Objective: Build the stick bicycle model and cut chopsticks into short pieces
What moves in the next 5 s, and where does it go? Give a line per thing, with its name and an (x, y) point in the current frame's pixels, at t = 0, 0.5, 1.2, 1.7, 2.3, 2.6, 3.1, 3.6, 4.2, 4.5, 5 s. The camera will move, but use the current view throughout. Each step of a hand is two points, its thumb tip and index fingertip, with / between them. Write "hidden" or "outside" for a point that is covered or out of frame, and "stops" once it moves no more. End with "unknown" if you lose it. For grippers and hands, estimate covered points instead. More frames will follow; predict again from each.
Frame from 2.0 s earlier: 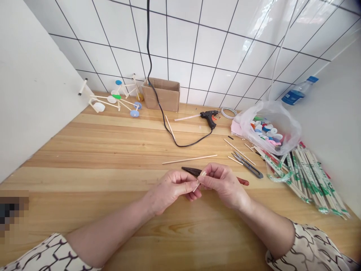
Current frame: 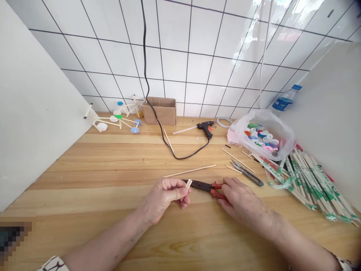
short wooden chopstick pieces: (188, 185) (190, 190) (190, 194) (190, 196) (190, 197) (190, 197) (190, 194) (190, 190) (200, 201) (198, 201) (196, 205)
left hand: (192, 189)/(190, 195) (193, 194)/(191, 200) (193, 198)/(191, 205) (195, 199)/(192, 208) (195, 201)/(191, 209) (194, 201)/(190, 209) (193, 200)/(189, 206) (193, 194)/(192, 200) (202, 203)/(204, 210) (199, 204)/(201, 212) (195, 205)/(196, 214)
right hand: (223, 197)/(219, 195) (222, 202)/(216, 203) (221, 219)/(211, 210) (221, 220)/(212, 212) (220, 214)/(221, 218) (218, 209)/(215, 208) (216, 205)/(220, 208) (217, 202)/(220, 202) (203, 204)/(205, 203) (200, 202)/(202, 207) (199, 206)/(199, 212)

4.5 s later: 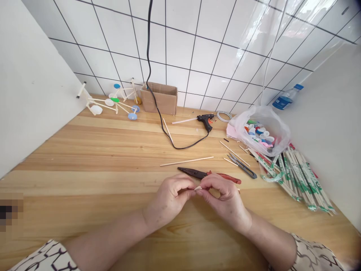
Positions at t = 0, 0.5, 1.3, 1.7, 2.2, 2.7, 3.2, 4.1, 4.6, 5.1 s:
red-handled long-nose pliers: (206, 176) (206, 176) (206, 176) (206, 176) (206, 176) (206, 176) (206, 176) (206, 176) (207, 178) (216, 171)
short wooden chopstick pieces: (197, 189) (194, 192) (193, 191) (191, 188) (198, 184) (194, 188) (194, 188) (198, 187) (191, 177) (189, 173)
left hand: (198, 191)/(199, 198) (192, 192)/(194, 201) (188, 192)/(194, 199) (187, 191)/(193, 197) (195, 187)/(199, 192) (197, 193)/(201, 188) (196, 194)/(202, 193) (201, 192)/(202, 197) (195, 183)/(192, 185) (191, 178)/(189, 181)
right hand: (199, 189)/(201, 194) (197, 193)/(197, 198) (194, 193)/(193, 198) (193, 191)/(192, 195) (197, 182)/(201, 185) (197, 190)/(195, 193) (196, 191)/(195, 194) (197, 190)/(202, 192) (218, 187)/(213, 178) (219, 186)/(221, 190)

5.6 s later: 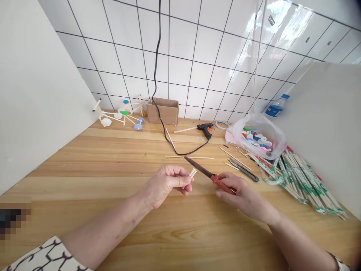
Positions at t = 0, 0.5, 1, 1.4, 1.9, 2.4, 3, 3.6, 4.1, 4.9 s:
grey metal thread snips: (245, 171) (245, 171) (243, 166) (213, 181) (212, 190) (212, 192) (213, 195) (214, 196) (215, 195) (237, 171)
short wooden chopstick pieces: (192, 174) (196, 181) (196, 180) (196, 182) (200, 191) (201, 192) (202, 195) (203, 197) (203, 195) (195, 181)
left hand: (193, 180)/(192, 183) (199, 187)/(196, 190) (198, 186)/(196, 189) (200, 187)/(198, 191) (203, 196)/(202, 198) (202, 197)/(205, 202) (201, 201)/(206, 208) (203, 202)/(203, 210) (204, 204)/(204, 209) (199, 186)/(196, 189)
right hand: (218, 193)/(218, 197) (229, 175)/(231, 175) (246, 170)/(244, 169) (216, 185)/(213, 190) (214, 194)/(210, 196) (212, 197)/(208, 199) (215, 201)/(213, 207) (216, 204)/(212, 204) (214, 203)/(211, 204) (229, 173)/(229, 167)

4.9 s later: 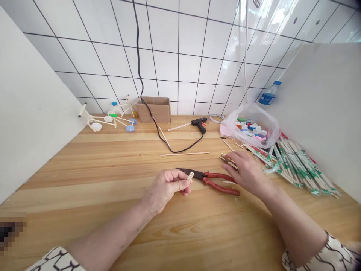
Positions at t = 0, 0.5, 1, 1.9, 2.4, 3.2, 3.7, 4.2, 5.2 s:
red-handled long-nose pliers: (205, 177) (204, 175) (203, 177) (199, 182) (200, 184) (199, 183) (201, 183) (201, 180) (210, 171)
left hand: (193, 181)/(192, 185) (191, 179)/(190, 184) (191, 179)/(188, 186) (188, 183)/(184, 190) (187, 186)/(185, 190) (186, 183)/(183, 188) (187, 186)/(183, 192) (187, 182)/(185, 189) (188, 175)/(187, 180)
right hand: (225, 165)/(225, 159) (215, 182)/(214, 185) (214, 189)/(210, 193) (217, 198)/(206, 195) (216, 202)/(205, 195) (209, 217)/(200, 191) (208, 199)/(201, 193) (209, 199)/(201, 188) (220, 184)/(208, 172)

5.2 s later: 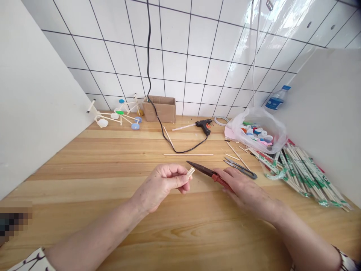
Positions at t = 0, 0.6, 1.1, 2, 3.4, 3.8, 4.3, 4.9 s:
grey metal thread snips: (241, 169) (239, 167) (239, 162) (212, 189) (211, 193) (211, 195) (231, 165) (244, 169)
short wooden chopstick pieces: (190, 173) (193, 178) (193, 179) (197, 186) (197, 192) (198, 195) (196, 183) (196, 181)
left hand: (192, 177)/(191, 182) (196, 182)/(193, 190) (197, 183)/(196, 186) (199, 188)/(203, 190) (197, 194)/(204, 197) (200, 197)/(203, 203) (199, 187)/(198, 194) (199, 186)/(199, 187)
right hand: (223, 188)/(211, 175) (239, 169)/(239, 167) (239, 164)/(241, 168) (211, 194)/(206, 191) (210, 198)/(205, 196) (211, 201)/(208, 202) (228, 166)/(223, 168) (213, 177)/(211, 172)

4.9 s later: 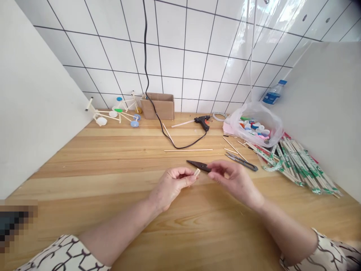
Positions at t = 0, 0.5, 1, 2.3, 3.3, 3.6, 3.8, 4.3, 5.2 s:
short wooden chopstick pieces: (196, 173) (195, 180) (195, 184) (201, 177) (199, 178) (198, 179) (196, 178) (194, 176) (194, 169)
left hand: (200, 178)/(200, 179) (196, 183)/(200, 188) (192, 186)/(196, 193) (199, 185)/(196, 193) (197, 182)/(194, 189) (195, 181)/(194, 188) (191, 180)/(191, 186) (187, 178)/(188, 183) (192, 168)/(192, 174)
right hand: (213, 170)/(211, 166) (198, 181)/(197, 185) (197, 185)/(196, 189) (198, 175)/(202, 181) (197, 178)/(198, 181) (198, 181)/(197, 183) (203, 179)/(199, 179) (207, 177)/(201, 177) (202, 176)/(200, 177)

